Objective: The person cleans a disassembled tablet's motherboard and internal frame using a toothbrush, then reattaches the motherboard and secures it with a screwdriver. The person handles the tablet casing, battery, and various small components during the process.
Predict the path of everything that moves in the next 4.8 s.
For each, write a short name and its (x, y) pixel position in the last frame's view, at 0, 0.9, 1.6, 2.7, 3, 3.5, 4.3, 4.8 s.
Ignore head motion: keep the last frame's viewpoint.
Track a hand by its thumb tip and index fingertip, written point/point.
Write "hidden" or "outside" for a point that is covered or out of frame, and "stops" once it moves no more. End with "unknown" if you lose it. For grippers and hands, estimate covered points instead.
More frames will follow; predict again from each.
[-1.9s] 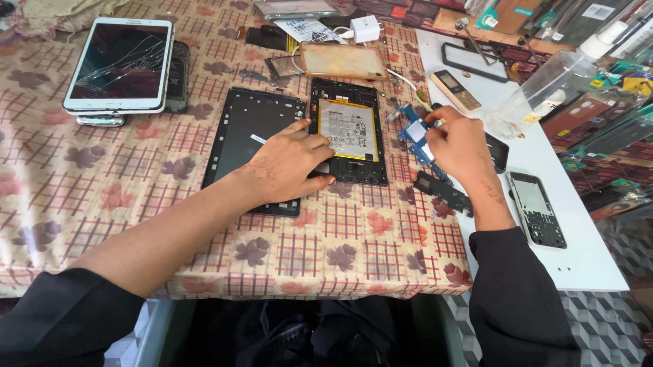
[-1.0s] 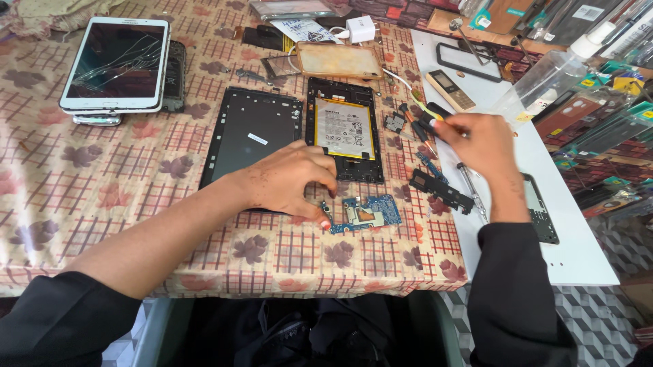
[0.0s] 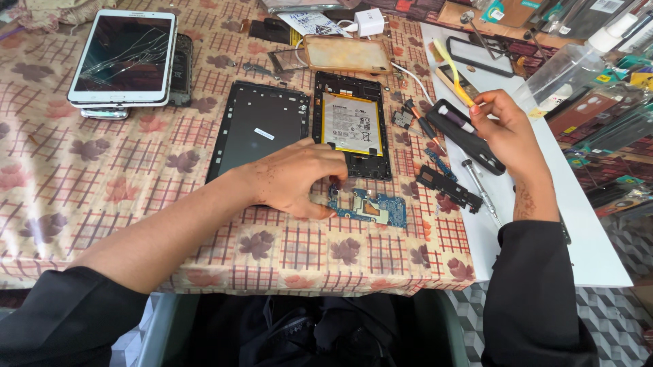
yellow and orange toothbrush: (456, 82) (417, 123) (425, 178) (432, 193) (427, 190) (416, 181) (403, 176) (407, 173)
left hand: (326, 218)/(336, 187) (338, 211)/(336, 188) (327, 217)/(341, 184) (323, 214)/(340, 208) stops
right hand: (473, 114)/(474, 107) (448, 139)/(443, 130) (447, 174)/(437, 162) (449, 188)/(438, 180) (445, 186)/(435, 178) (432, 177)/(425, 169) (420, 173)/(410, 164) (426, 168)/(417, 157)

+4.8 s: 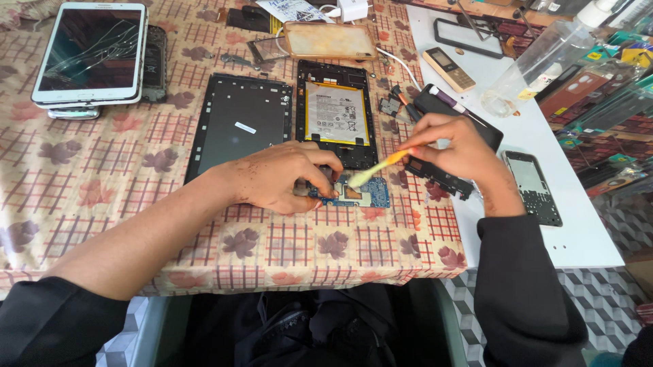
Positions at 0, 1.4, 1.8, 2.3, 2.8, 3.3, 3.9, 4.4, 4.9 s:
yellow and orange toothbrush: (392, 160) (394, 165) (389, 158) (398, 155) (402, 154) (388, 157) (397, 154) (388, 159) (405, 151)
right hand: (411, 154)/(401, 144) (412, 159)/(402, 151) (409, 155)/(401, 144) (413, 152)/(407, 139) (418, 152)/(413, 139) (406, 156)/(403, 145) (412, 154)/(407, 141) (406, 158)/(401, 146) (419, 149)/(413, 137)

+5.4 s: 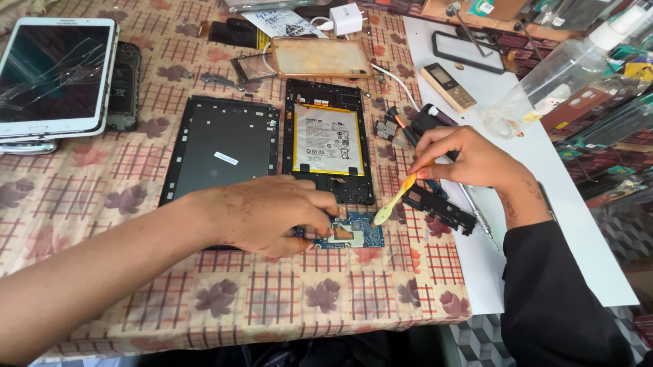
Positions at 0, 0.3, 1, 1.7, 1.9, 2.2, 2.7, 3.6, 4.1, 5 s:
yellow and orange toothbrush: (407, 183) (389, 187) (385, 191) (401, 201) (413, 199) (415, 183) (371, 190) (374, 182) (376, 181) (368, 193)
left hand: (297, 251)/(309, 240) (313, 249)/(314, 237) (313, 245)/(322, 239) (312, 245)/(320, 238) (313, 244)/(318, 238) (313, 245)/(320, 237) (312, 246)/(302, 232) (297, 260)/(295, 236) (301, 249)/(303, 238) (300, 252)/(305, 238)
right hand: (418, 180)/(408, 170) (404, 186)/(395, 173) (401, 188)/(394, 177) (413, 196)/(404, 186) (424, 194)/(413, 182) (430, 179)/(421, 168) (393, 189)/(384, 177) (390, 183)/(388, 173) (388, 184)/(388, 177) (384, 194)/(384, 184)

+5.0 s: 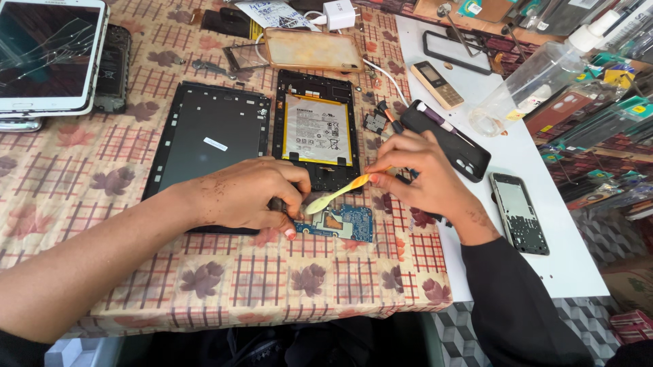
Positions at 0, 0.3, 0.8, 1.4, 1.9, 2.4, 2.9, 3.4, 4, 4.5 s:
blue tablet motherboard: (333, 221) (334, 222) (335, 220) (333, 220) (333, 214) (333, 215) (332, 213) (339, 215) (340, 245) (338, 225)
yellow and orange toothbrush: (358, 182) (357, 193) (363, 188) (366, 196) (350, 195) (338, 190) (341, 176) (388, 131) (377, 183) (352, 188)
left hand: (288, 237)/(295, 223) (289, 237)/(285, 223) (289, 238)/(285, 224) (288, 238)/(290, 222) (290, 241)/(300, 209) (277, 247)/(286, 198) (287, 240)/(280, 193) (298, 211)/(292, 187) (287, 264)/(307, 213) (278, 252)/(311, 193)
right hand: (373, 184)/(374, 174) (375, 193)/(371, 182) (379, 189)/(376, 177) (380, 196)/(375, 186) (369, 197)/(362, 183) (357, 192)/(351, 177) (356, 180)/(357, 164) (402, 135)/(411, 121) (389, 180)/(386, 167) (370, 187)/(364, 172)

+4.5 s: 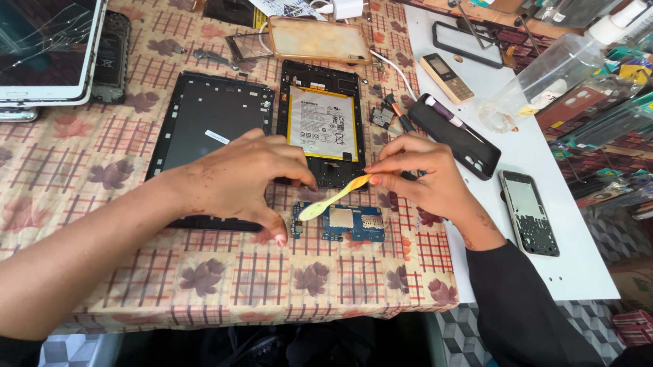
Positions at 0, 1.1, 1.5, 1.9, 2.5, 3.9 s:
yellow and orange toothbrush: (356, 183) (347, 181) (360, 179) (347, 189) (383, 178) (386, 201)
left hand: (279, 248)/(313, 188) (282, 250)/(300, 195) stops
right hand: (374, 183)/(369, 167) (366, 182)/(361, 169) (379, 179)/(377, 165) (366, 188)/(362, 173) (395, 177)/(395, 165) (398, 199)/(397, 188)

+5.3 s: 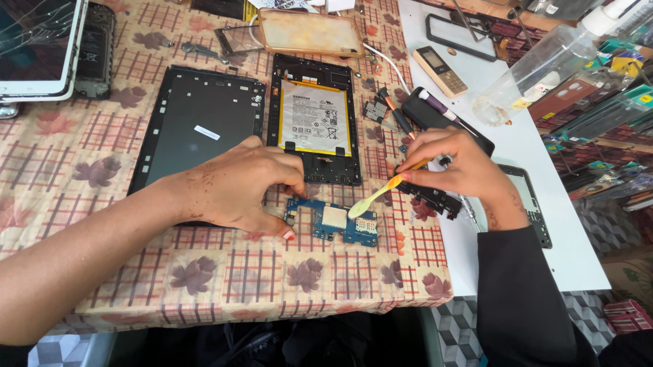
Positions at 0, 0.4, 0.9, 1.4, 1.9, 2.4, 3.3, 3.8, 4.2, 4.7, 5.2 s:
blue tablet motherboard: (334, 220) (335, 220) (335, 222) (333, 221) (336, 206) (345, 214) (351, 214) (350, 208) (351, 215) (353, 215) (370, 193)
yellow and orange toothbrush: (394, 181) (398, 178) (395, 207) (374, 194) (456, 110) (391, 133) (352, 235) (359, 228) (362, 235) (364, 226) (398, 205)
small speaker module with flex strip: (374, 110) (374, 110) (374, 110) (374, 110) (374, 110) (374, 110) (339, 213) (316, 189) (312, 181) (307, 179) (304, 175)
left hand: (287, 244)/(303, 198) (287, 242)/(302, 198) (291, 247)/(300, 201) (287, 242)/(299, 203) (303, 194)/(311, 195) (299, 247)/(315, 231) (326, 206)/(344, 187) (303, 185)/(316, 169) (295, 174)/(307, 155) (293, 169)/(306, 153) (292, 160)/(300, 149)
right hand: (405, 183)/(401, 173) (410, 178)/(405, 167) (407, 202)/(403, 193) (390, 187)/(385, 177) (440, 113)/(437, 120) (403, 142)/(400, 128) (370, 189)/(370, 176) (368, 217)/(361, 188) (374, 227)/(361, 193) (374, 234)/(367, 188) (387, 205)/(404, 177)

